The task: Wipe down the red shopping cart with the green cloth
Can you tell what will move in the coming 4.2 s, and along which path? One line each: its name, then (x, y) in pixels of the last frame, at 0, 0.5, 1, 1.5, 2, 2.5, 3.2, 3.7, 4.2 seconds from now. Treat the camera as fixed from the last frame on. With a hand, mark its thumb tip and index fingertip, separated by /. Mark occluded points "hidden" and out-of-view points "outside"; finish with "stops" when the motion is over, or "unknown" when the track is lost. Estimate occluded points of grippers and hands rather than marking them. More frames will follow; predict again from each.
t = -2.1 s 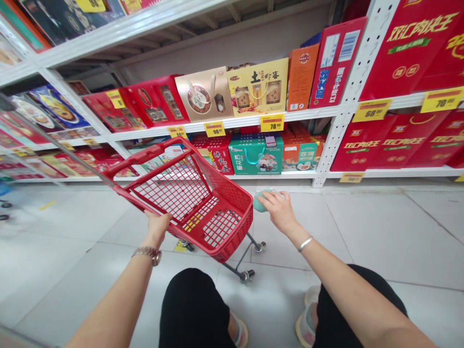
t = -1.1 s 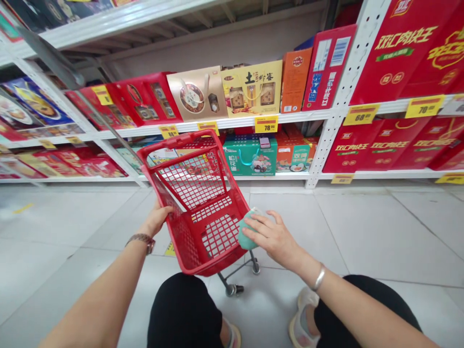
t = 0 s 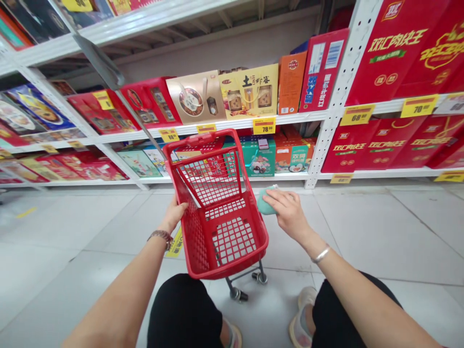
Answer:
red shopping cart: (216, 208) (217, 203) (217, 200) (217, 197) (216, 198) (212, 199) stops
green cloth: (267, 201) (235, 253) (285, 206) (217, 266) (257, 238) (241, 242) (272, 216) (233, 260) (255, 234)
left hand: (187, 205)/(187, 193) (188, 205)/(187, 190) (188, 202)/(185, 189) (189, 201)/(184, 189) (189, 202)/(184, 189) (186, 203)/(180, 190) (183, 197)/(174, 195) (211, 248)/(196, 224) (199, 249)/(191, 222)
right hand: (277, 206)/(261, 200) (237, 259)/(228, 257) (291, 213)/(277, 208) (218, 280)/(212, 278) (264, 246)/(253, 245) (249, 250)/(235, 248) (279, 222)/(266, 216) (236, 273)/(229, 273) (258, 242)/(248, 240)

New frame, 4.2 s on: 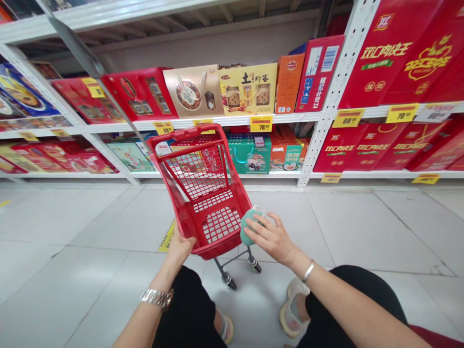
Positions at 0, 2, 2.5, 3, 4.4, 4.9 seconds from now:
red shopping cart: (207, 196) (238, 191) (234, 197) (234, 194) hidden hidden
green cloth: (250, 226) (240, 215) (306, 175) (210, 242) (201, 234) (269, 183)
left hand: (195, 241)/(186, 215) (193, 218)/(190, 205) (184, 222)/(181, 210) (188, 225)/(175, 216) unknown
right hand: (253, 234)/(244, 232) (241, 222)/(233, 220) (309, 184)/(302, 167) (211, 256)/(206, 252) (207, 238)/(202, 236) (277, 187)/(263, 184)

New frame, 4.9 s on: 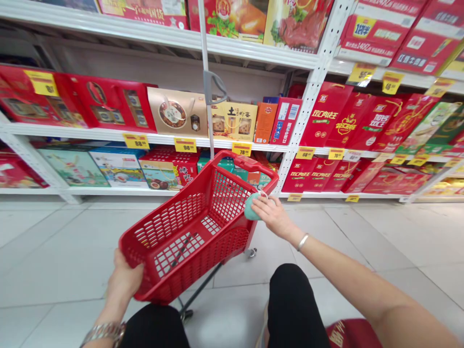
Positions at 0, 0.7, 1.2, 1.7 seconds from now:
green cloth: (254, 206) (209, 235) (192, 267) (256, 207)
right hand: (261, 210)/(249, 208) (219, 238)/(205, 235) (195, 273)/(188, 272) (265, 212)/(251, 207)

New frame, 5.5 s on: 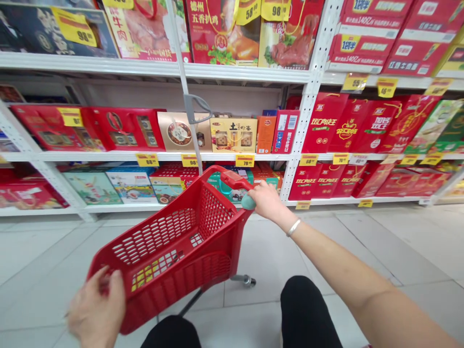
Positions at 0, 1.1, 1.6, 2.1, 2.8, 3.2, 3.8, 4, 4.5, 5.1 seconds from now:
red shopping cart: (178, 246) (158, 255) (163, 248) (188, 235) (200, 241) (196, 236) (189, 247) (186, 246) (182, 242) (178, 246)
green cloth: (249, 201) (217, 250) (215, 262) (197, 276) (272, 208) (166, 324) (260, 214) (272, 206) (152, 324) (251, 206)
left hand: (125, 270)/(119, 264) (140, 267)/(152, 262) (176, 266)/(174, 286) (159, 261)/(160, 277) (161, 258)/(161, 273) (150, 261)/(148, 278) (140, 262)/(136, 281) (138, 261)/(133, 281) (127, 267)/(122, 288) (131, 266)/(125, 286)
right hand: (257, 202)/(249, 199) (227, 245)/(221, 251) (223, 259)/(219, 267) (208, 270)/(195, 271) (282, 217)/(265, 205) (181, 325)/(162, 331) (273, 223)/(256, 211) (282, 215)/(266, 202) (165, 328)/(152, 334) (263, 213)/(247, 203)

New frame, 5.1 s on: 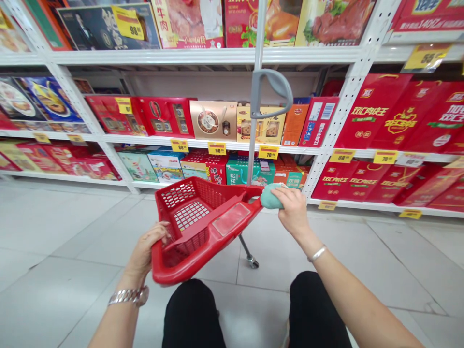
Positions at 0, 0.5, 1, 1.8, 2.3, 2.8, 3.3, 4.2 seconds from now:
red shopping cart: (203, 222) (205, 217) (204, 223) (199, 227) (205, 227) (213, 216) (212, 214) (209, 216)
green cloth: (272, 196) (192, 261) (257, 199) (260, 208) (264, 229) (294, 208) (230, 242) (240, 246)
left hand: (167, 231)/(162, 245) (167, 231)/(162, 246) (168, 229)/(163, 244) (139, 241)/(144, 239) (137, 250)/(136, 254) (150, 223)/(144, 227) (146, 220)/(140, 220) (177, 233)/(182, 226)
right hand: (283, 205)/(268, 193) (197, 262)/(190, 263) (270, 202)/(251, 196) (273, 209)/(257, 206) (284, 233)/(264, 230) (306, 219)/(285, 203) (247, 247)/(227, 241) (260, 254)/(238, 247)

